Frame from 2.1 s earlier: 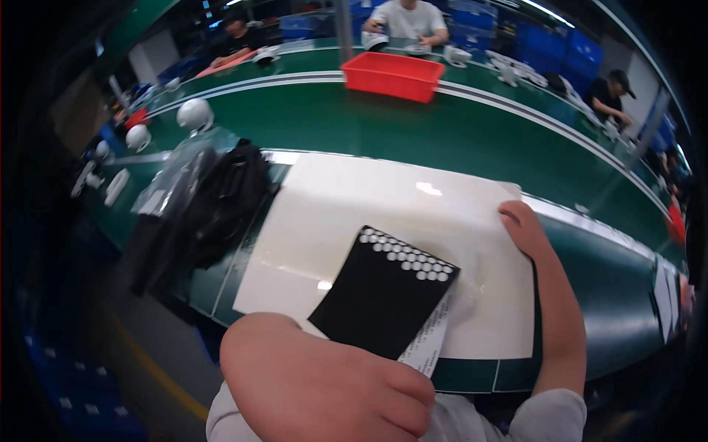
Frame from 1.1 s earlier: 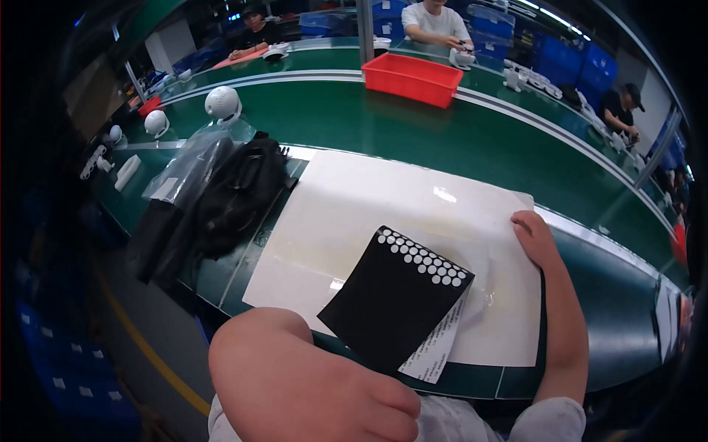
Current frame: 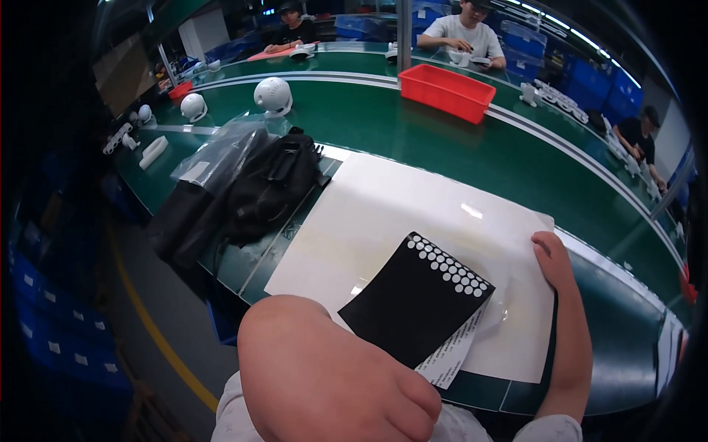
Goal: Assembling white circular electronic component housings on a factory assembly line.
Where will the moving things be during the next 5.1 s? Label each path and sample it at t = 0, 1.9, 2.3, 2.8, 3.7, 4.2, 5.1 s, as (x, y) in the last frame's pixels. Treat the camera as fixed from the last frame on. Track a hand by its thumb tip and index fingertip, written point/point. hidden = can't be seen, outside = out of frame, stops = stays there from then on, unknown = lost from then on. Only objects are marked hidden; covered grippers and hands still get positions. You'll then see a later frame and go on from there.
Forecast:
black sheet of adhesive pads: (418, 303) (418, 303) (418, 303) (418, 303) (418, 303) (418, 303) (439, 302)
left hand: outside outside outside outside outside (439, 390)/(486, 348) (436, 274)/(440, 241)
right hand: (539, 248)/(537, 241) (539, 248)/(538, 241) (540, 248)/(538, 242) (540, 248)/(538, 240) (540, 248)/(538, 240) (504, 287)/(509, 244) (495, 281)/(495, 264)

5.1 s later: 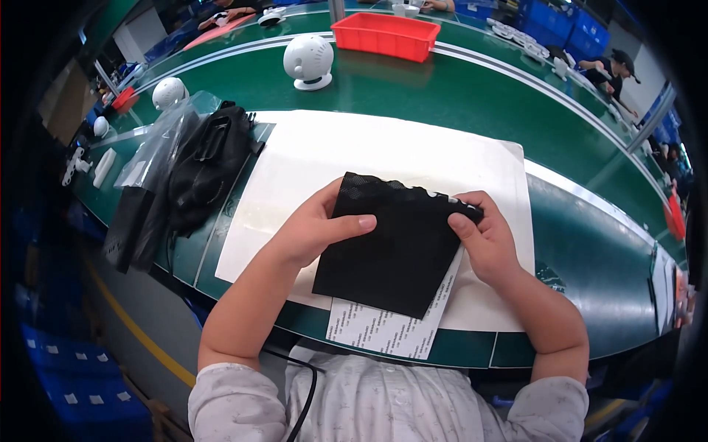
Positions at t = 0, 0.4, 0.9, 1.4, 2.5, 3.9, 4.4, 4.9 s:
black sheet of adhesive pads: (389, 252) (386, 258) (385, 265) (319, 284) (351, 337) (375, 332) (397, 330) (405, 329)
white round housing with ring base: (309, 61) (309, 61) (309, 61) (309, 61) (425, 234) (425, 245) (419, 241) (412, 228)
left hand: (375, 221)/(379, 185) (371, 211)/(373, 201) (371, 229)/(371, 211) (296, 274)/(287, 253) (306, 337)/(292, 309) (361, 321)/(335, 317) (382, 316)/(375, 303) (392, 319)/(392, 305)
right hand: (452, 220)/(449, 201) (448, 223)/(441, 214) (436, 228)/(431, 213) (345, 123)/(349, 110) (452, 206)/(445, 189) (458, 311)/(500, 272) (480, 234)/(532, 163) (477, 215)/(479, 164)

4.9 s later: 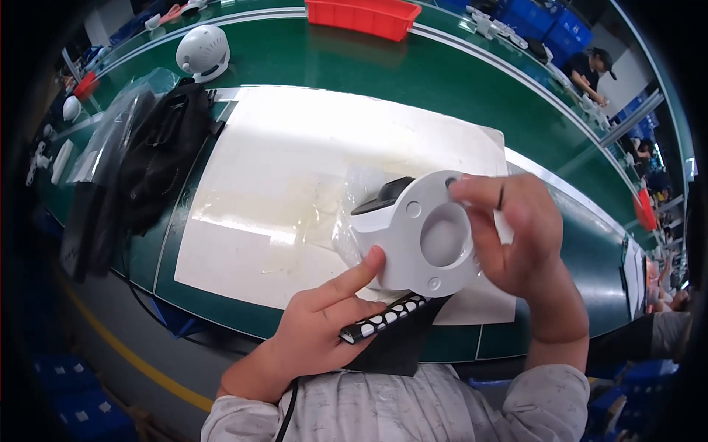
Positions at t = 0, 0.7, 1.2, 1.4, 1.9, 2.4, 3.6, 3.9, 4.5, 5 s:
black sheet of adhesive pads: (395, 335) (388, 333) (396, 332) (391, 331) (385, 337) (397, 333) (343, 317) (340, 319) (329, 319) (361, 331)
white round housing with ring base: (418, 230) (390, 235) (407, 233) (407, 234) (425, 236) (436, 240) (541, 120) (558, 131) stops
white round housing with ring base: (204, 52) (204, 52) (204, 52) (204, 52) (204, 52) (204, 52) (204, 52) (204, 52) (351, 65) (426, 224)
left hand: (377, 323)/(379, 309) (375, 322)/(378, 305) (382, 320)/(379, 307) (384, 316)/(376, 305) (382, 325)/(373, 316) (379, 317)/(369, 310) (317, 309)/(311, 294) (309, 318)/(307, 291) (304, 311)/(299, 282) (324, 330)/(314, 306)
right hand: (478, 210)/(512, 159) (441, 212)/(439, 117) (446, 273)/(449, 267) (444, 285)/(445, 273) (433, 314)/(435, 300) (488, 262)/(484, 248) (523, 142)/(522, 142) (390, 87)/(389, 84) (379, 57)/(385, 54) (485, 192)/(477, 182)

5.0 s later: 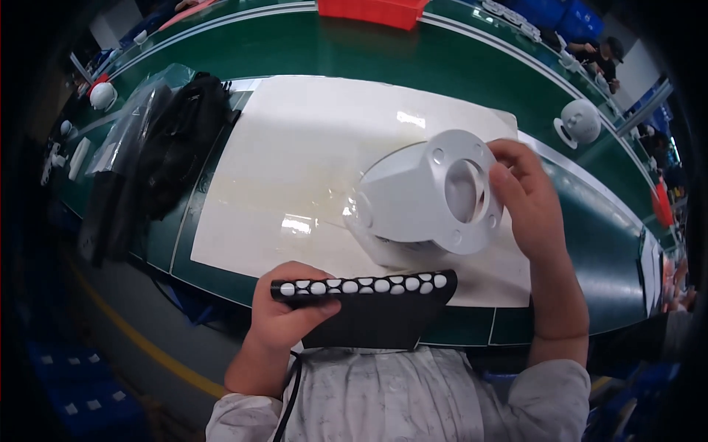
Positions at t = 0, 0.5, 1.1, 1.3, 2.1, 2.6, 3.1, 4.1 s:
black sheet of adhesive pads: (371, 309) (393, 312) (398, 311) (399, 308) (423, 302) stops
left hand: (334, 307)/(324, 282) (354, 304)/(336, 298) (371, 310)/(357, 296) (372, 311)/(358, 295) (406, 291)/(393, 272) (400, 292)/(391, 269) (406, 289)/(398, 272) (407, 287)/(402, 261)
right hand: (493, 170)/(487, 162) (465, 302)/(478, 267) (463, 288)/(491, 258) (464, 289)/(489, 266) (485, 154)/(508, 81) (482, 202)/(497, 154) (455, 169)/(458, 87) (463, 251)/(463, 226)

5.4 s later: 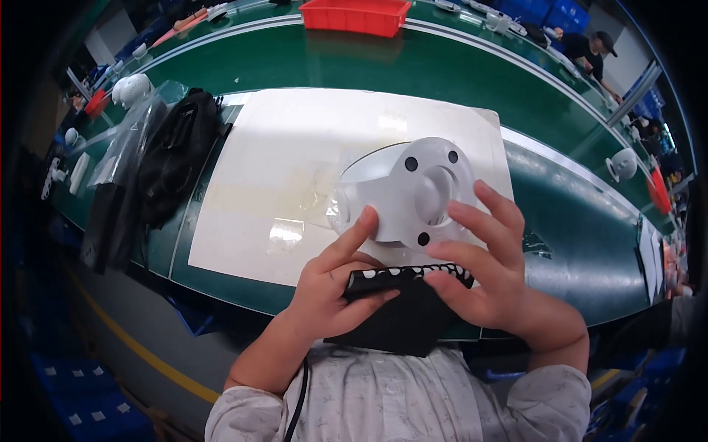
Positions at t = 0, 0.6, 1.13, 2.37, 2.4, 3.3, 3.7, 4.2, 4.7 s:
black sheet of adhesive pads: (403, 308) (406, 303) (404, 300) (396, 300) (395, 300) (378, 295) (372, 278) (371, 274) (373, 270)
white round housing with ring base: (407, 199) (416, 192) (419, 188) (436, 159) (444, 145) (561, 112) stops
left hand: (386, 291)/(378, 276) (381, 289)/(378, 268) (383, 286)/(380, 268) (378, 290)/(373, 268) (377, 289)/(371, 270) (357, 278)/(350, 246) (346, 251)/(330, 235) (348, 247)/(340, 229) (352, 248)/(325, 203)
right hand: (432, 272)/(436, 248) (474, 221)/(473, 213) (468, 239)/(470, 231) (499, 163)/(474, 155) (507, 150)/(485, 143) (506, 145)/(504, 134) (413, 264)/(407, 205) (400, 253)/(397, 206) (402, 245)/(393, 203)

